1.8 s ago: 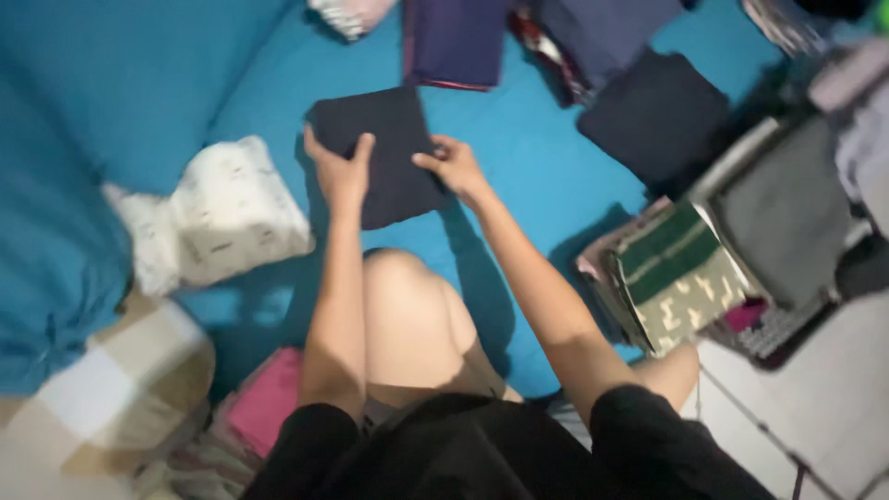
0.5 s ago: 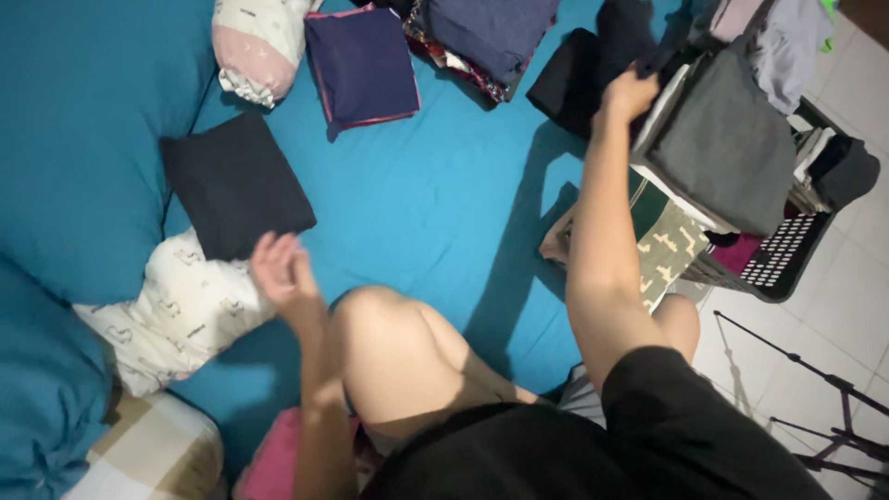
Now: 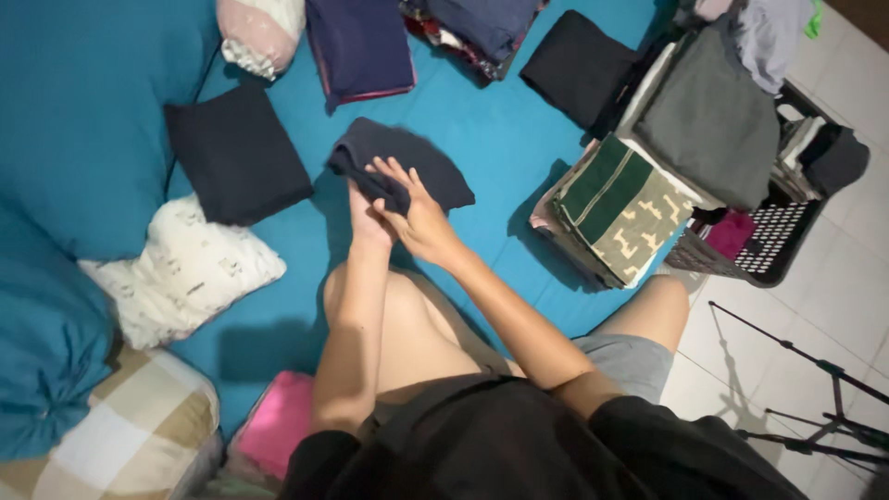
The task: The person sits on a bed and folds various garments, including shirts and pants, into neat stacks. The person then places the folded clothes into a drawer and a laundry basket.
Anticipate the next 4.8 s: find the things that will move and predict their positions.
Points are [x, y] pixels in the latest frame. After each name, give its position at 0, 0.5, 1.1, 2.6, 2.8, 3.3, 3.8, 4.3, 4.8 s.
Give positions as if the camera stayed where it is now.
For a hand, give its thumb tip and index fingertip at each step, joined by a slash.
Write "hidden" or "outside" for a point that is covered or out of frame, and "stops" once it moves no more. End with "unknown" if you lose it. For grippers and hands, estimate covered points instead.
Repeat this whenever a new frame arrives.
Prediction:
dark navy pants: [403, 161] [374, 168] [425, 163] [424, 167] [423, 169] [420, 167] [450, 155] [445, 159] [452, 159]
left hand: [347, 158]/[374, 152] [398, 191]/[365, 145] [405, 166]/[419, 164] [337, 200]/[334, 189] [335, 200]/[333, 192] [316, 187]/[330, 189] [390, 168]/[381, 179] [402, 161]/[374, 147] [403, 170]/[363, 161]
right hand: [380, 200]/[383, 163] [396, 180]/[383, 165] [431, 157]/[428, 165] [508, 105]/[531, 93] [436, 144]/[448, 136] [406, 151]/[421, 140] [513, 129]/[527, 127] [457, 145]/[462, 114] [473, 133]/[475, 110]

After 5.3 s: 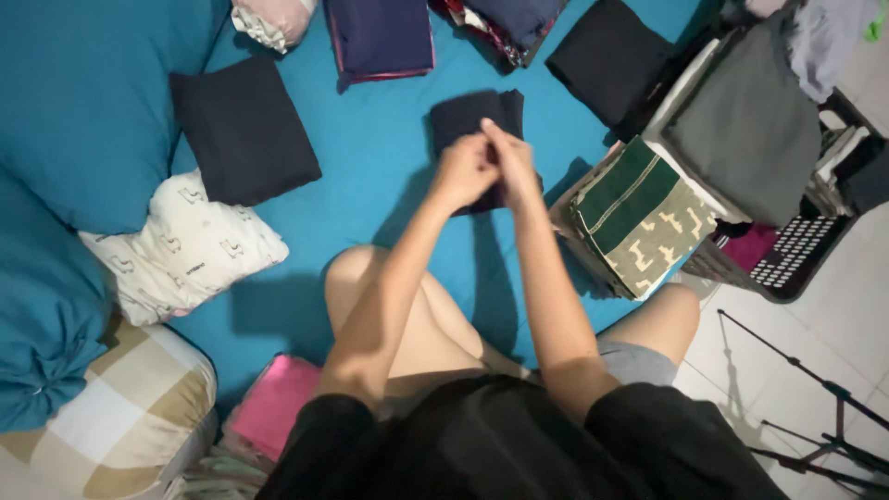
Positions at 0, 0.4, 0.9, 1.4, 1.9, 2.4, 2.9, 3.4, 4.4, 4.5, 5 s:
dark navy pants: [476, 139] [487, 154] [476, 143] [331, 144] [238, 128] stops
black pants: [610, 61] [610, 61] [610, 61] [610, 61] [610, 61] [610, 61] [617, 41] [486, 167] [451, 157] [445, 158] [436, 159]
left hand: [486, 164]/[487, 141] [491, 166]/[482, 133] [511, 146]/[483, 132] [321, 178]/[320, 149] [220, 164]/[179, 136] [296, 111]/[276, 70] [328, 113]/[297, 66] [447, 221]/[456, 173] [358, 153]/[383, 153] [343, 153]/[353, 154] [338, 169]/[332, 161]
right hand: [490, 132]/[481, 141] [518, 138]/[527, 134] [486, 132]/[514, 125] [372, 142]/[381, 127] [272, 126]/[291, 137] [469, 72]/[496, 59] [602, 70]/[637, 39] [530, 140]/[491, 153] [512, 142]/[510, 130] [520, 137]/[522, 126] [516, 124]/[532, 118]

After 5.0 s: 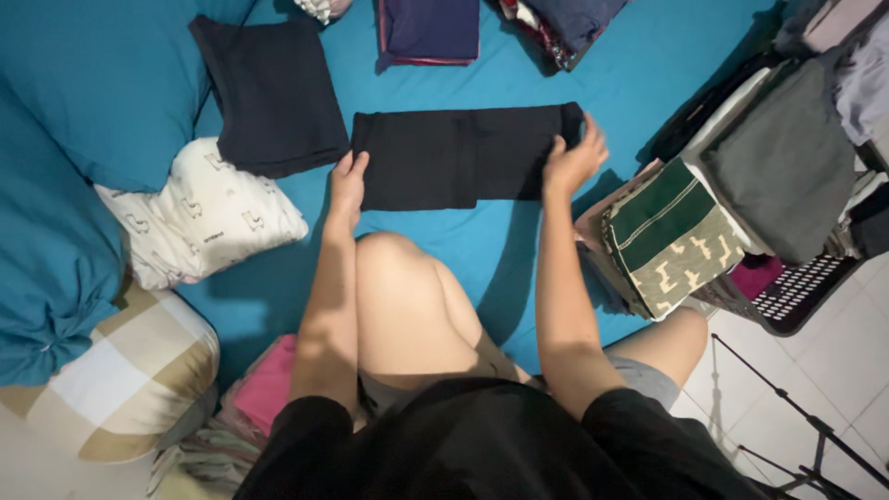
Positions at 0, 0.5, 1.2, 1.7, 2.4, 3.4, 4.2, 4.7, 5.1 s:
black pants: [467, 157] [472, 152] [487, 158] [524, 146] [534, 145] [271, 88] [280, 106] [363, 129] [363, 129]
purple and pink folded clothes stack: [429, 28] [429, 28] [429, 28] [429, 28] [429, 28] [429, 28] [429, 28] [429, 28] [430, 4]
left hand: [365, 154]/[359, 145] [384, 150]/[360, 136] [414, 136]/[401, 140] [507, 139]/[493, 120] [549, 167]/[546, 125] [224, 97]/[232, 88] [238, 86]/[226, 92] [385, 100]/[332, 62] [406, 104]/[372, 53]
right hand: [553, 132]/[570, 128] [488, 136]/[512, 138] [529, 139]/[558, 114] [544, 128]/[531, 121] [555, 143]/[583, 149] [317, 93]/[323, 80] [286, 76]/[302, 86] [407, 65]/[415, 83] outside/[454, 8]

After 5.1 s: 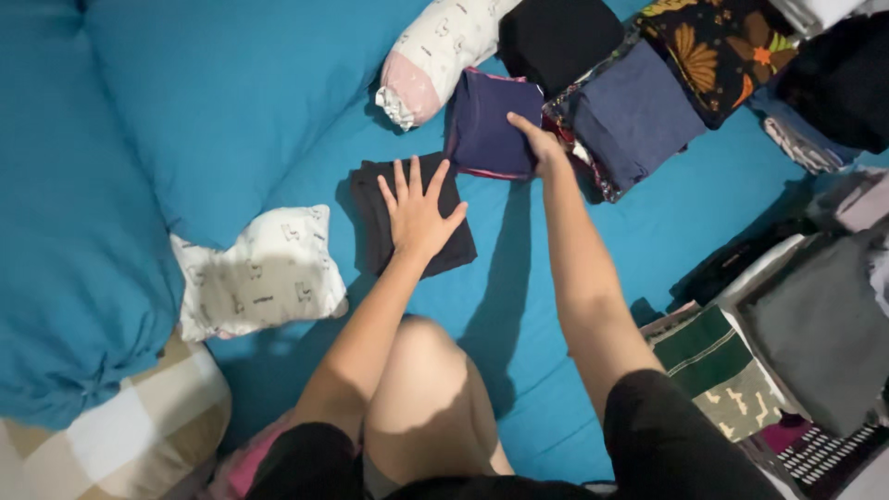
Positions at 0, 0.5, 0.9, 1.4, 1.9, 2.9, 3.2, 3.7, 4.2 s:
purple and pink folded clothes stack: [496, 125] [451, 120] [409, 217] [418, 203] [410, 202] [410, 202] [410, 202] [410, 202] [405, 195]
green and beige patterned cloth: [714, 372] [714, 372] [714, 372] [714, 372] [714, 372] [693, 354] [641, 256] [629, 262] [629, 262]
left hand: [465, 209]/[444, 164] [331, 165]/[366, 149] [369, 207]/[382, 194] [389, 198]/[388, 192] [402, 269]/[361, 251] [477, 293]/[479, 281] [476, 293]/[478, 281] [462, 254]/[435, 192] [442, 234]/[418, 182]
right hand: [512, 121]/[515, 131] [487, 89]/[476, 83] [431, 204]/[430, 205] [468, 209]/[476, 213] [766, 446]/[783, 432] [722, 359]/[733, 334] [662, 271]/[678, 264] [487, 254]/[484, 230] [482, 259]/[483, 241]

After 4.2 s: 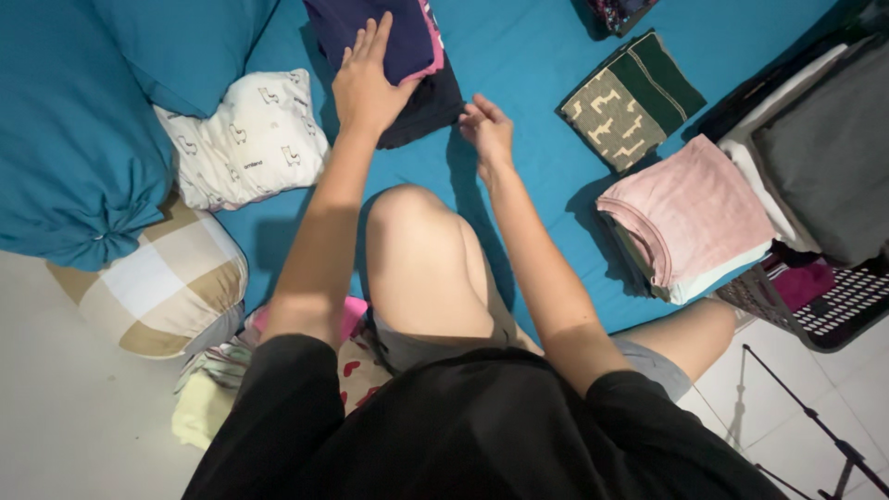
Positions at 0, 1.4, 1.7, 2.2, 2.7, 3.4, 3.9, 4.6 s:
purple and pink folded clothes stack: [375, 35] [325, 3] [324, 0] [333, 15] [393, 59] [402, 53] [358, 53] [273, 213]
gray folded shirt: hidden [409, 76] [433, 65] [528, 10] stops
left hand: [419, 76]/[384, 10] [372, 56]/outside [370, 52]/outside [412, 76]/outside [379, 12]/outside [408, 27]/outside [325, 38]/[349, 47] [218, 234]/[239, 219]
right hand: [472, 113]/[473, 95] [420, 79]/[429, 76] [446, 66]/[458, 50] [493, 15]/[494, 8] [451, 56]/[432, 48] [483, 93]/[473, 91] [379, 41]/[402, 42] [340, 210]/[344, 171]

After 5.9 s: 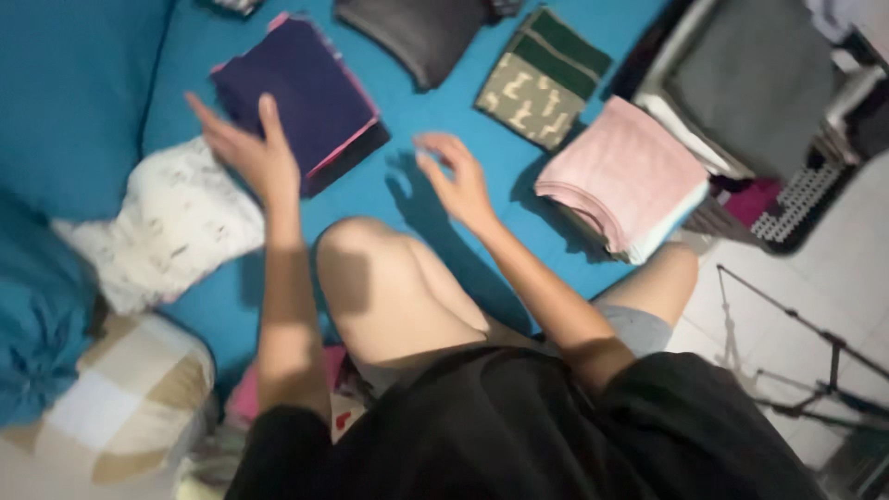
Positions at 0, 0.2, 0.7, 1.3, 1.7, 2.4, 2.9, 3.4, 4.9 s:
light pink folded shirt: [621, 175] [621, 175] [607, 168] [313, 94] [281, 82] [272, 110] [287, 112] stops
pale mint folded garment: [664, 229] [664, 229] [664, 229] [664, 229] [664, 229] [664, 229] [664, 229] [625, 210] [282, 98]
left hand: [267, 93]/[203, 83] [439, 259]/[448, 222] outside outside/[410, 499] [219, 271]/[225, 238] [214, 56]/[205, 45] [354, 86]/[326, 34] [321, 172]/[279, 146] [313, 120]/[269, 70]
right hand: [428, 153]/[428, 134] [609, 175]/[617, 153] [647, 160]/[663, 138] [343, 52]/[349, 38] [304, 70]/[305, 59] [300, 85]/[316, 82] [612, 152]/[621, 132] [634, 184]/[655, 156] [603, 139]/[609, 124]

